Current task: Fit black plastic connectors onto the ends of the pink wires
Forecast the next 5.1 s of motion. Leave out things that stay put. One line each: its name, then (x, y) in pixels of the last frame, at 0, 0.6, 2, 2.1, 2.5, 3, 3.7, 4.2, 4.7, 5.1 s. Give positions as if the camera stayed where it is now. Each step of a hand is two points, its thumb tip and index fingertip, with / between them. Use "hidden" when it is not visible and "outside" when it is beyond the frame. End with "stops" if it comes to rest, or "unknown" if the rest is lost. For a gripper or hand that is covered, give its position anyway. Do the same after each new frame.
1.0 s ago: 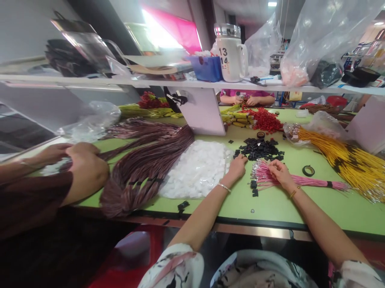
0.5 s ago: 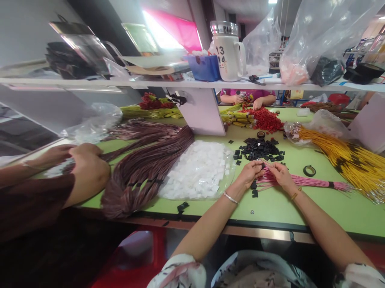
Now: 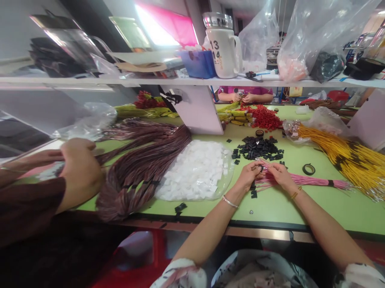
bundle of pink wires: (295, 179) (292, 178) (290, 177) (290, 177) (291, 176) (290, 177) (291, 177) (289, 176) (287, 174) (286, 174)
black plastic connector: (260, 168) (258, 171) (255, 165) (255, 165) (258, 169) (258, 171) (259, 174) (257, 203) stops
left hand: (178, 170)/(178, 166) (177, 175)/(178, 175) (175, 171)/(174, 167) (175, 171)/(174, 168) (177, 175)/(175, 172) (179, 174)/(178, 173) (180, 180)/(180, 180) (181, 197)/(185, 201) (162, 158)/(162, 159) (170, 160)/(171, 161)

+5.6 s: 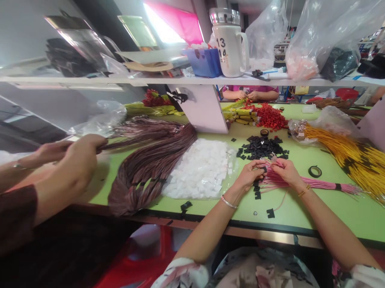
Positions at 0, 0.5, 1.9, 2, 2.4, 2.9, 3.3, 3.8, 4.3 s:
black plastic connector: hidden hidden (251, 160) (254, 161) (262, 165) (262, 169) (259, 174) hidden hidden
left hand: (181, 172)/(181, 165) (182, 174)/(180, 168) (169, 166)/(168, 164) (173, 164)/(170, 164) (179, 169)/(178, 164) (179, 170)/(178, 168) (179, 173)/(177, 173) (182, 178)/(180, 178) (157, 165)/(163, 163)
right hand: (186, 168)/(189, 171) (186, 169)/(191, 173) (186, 166)/(191, 170) (186, 167)/(191, 170) (186, 168)/(190, 173) (187, 175)/(190, 177) (187, 179)/(189, 182) (184, 177)/(188, 181) (188, 168)/(190, 169)

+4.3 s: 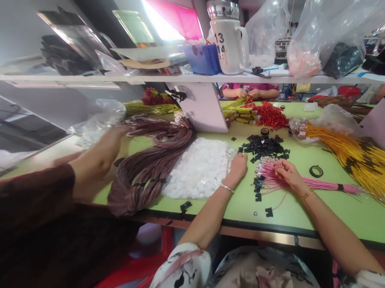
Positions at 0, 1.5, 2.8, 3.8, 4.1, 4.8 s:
black plastic connector: hidden hidden hidden (260, 165) (267, 167) (266, 170)
left hand: (158, 164)/(163, 162) (182, 173)/(180, 169) (159, 165)/(164, 162) (175, 167)/(174, 165) (180, 169)/(177, 166) (182, 165)/(179, 171)
right hand: (189, 169)/(191, 169) (187, 172)/(193, 177) (188, 168)/(191, 172) stops

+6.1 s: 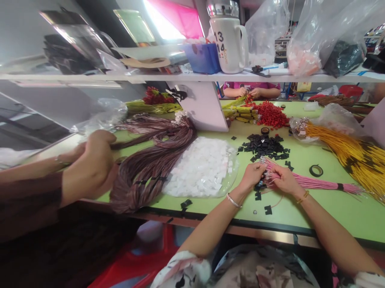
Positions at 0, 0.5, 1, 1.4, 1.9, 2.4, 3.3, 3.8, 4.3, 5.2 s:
black plastic connector: hidden (253, 158) (264, 161) (267, 165) (267, 170) hidden hidden hidden hidden hidden
black plastic connector: hidden hidden hidden hidden hidden hidden hidden (256, 155) (266, 165) (268, 170)
left hand: (184, 166)/(179, 174) (170, 164)/(172, 161) (178, 164)/(180, 161) (182, 168)/(183, 165) (183, 173)/(185, 170) (202, 167)/(204, 165) (171, 160)/(174, 160) (171, 161)/(175, 157) (185, 172)/(184, 164) (185, 172)/(182, 170)
right hand: (188, 179)/(187, 181) (189, 169)/(193, 169) (188, 166)/(192, 171) (189, 167)/(190, 174) (184, 172)/(187, 176) (181, 193)/(187, 194) (187, 168)/(193, 171) (187, 169)/(191, 172) (187, 168)/(190, 174) (186, 171)/(191, 176)

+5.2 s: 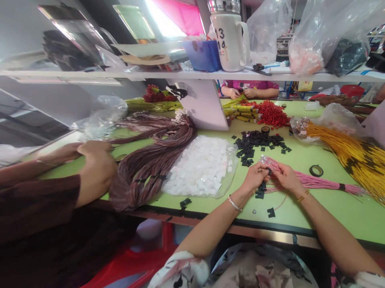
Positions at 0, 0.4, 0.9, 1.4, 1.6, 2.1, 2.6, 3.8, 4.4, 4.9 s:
black plastic connector: hidden hidden (245, 161) (265, 165) (264, 165) (265, 167) (263, 166) (263, 172) hidden hidden
left hand: (186, 171)/(182, 170) (185, 176)/(182, 175) (161, 167)/(163, 165) (181, 169)/(181, 166) (182, 168)/(180, 166) (182, 173)/(181, 168) (182, 173)/(179, 166) (183, 177)/(182, 173) (165, 168)/(169, 166) (178, 168)/(178, 165)

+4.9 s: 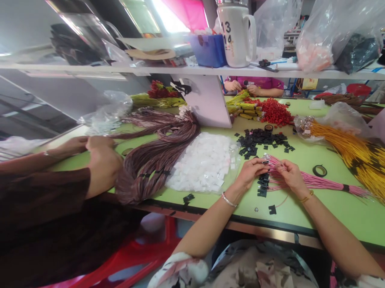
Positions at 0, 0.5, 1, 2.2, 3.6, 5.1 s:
black plastic connector: hidden hidden hidden (247, 154) (268, 168) hidden
left hand: (181, 166)/(181, 164) (184, 171)/(181, 166) (183, 169)/(181, 163) (164, 159)/(164, 157) (184, 170)/(185, 166) (173, 165)/(173, 161)

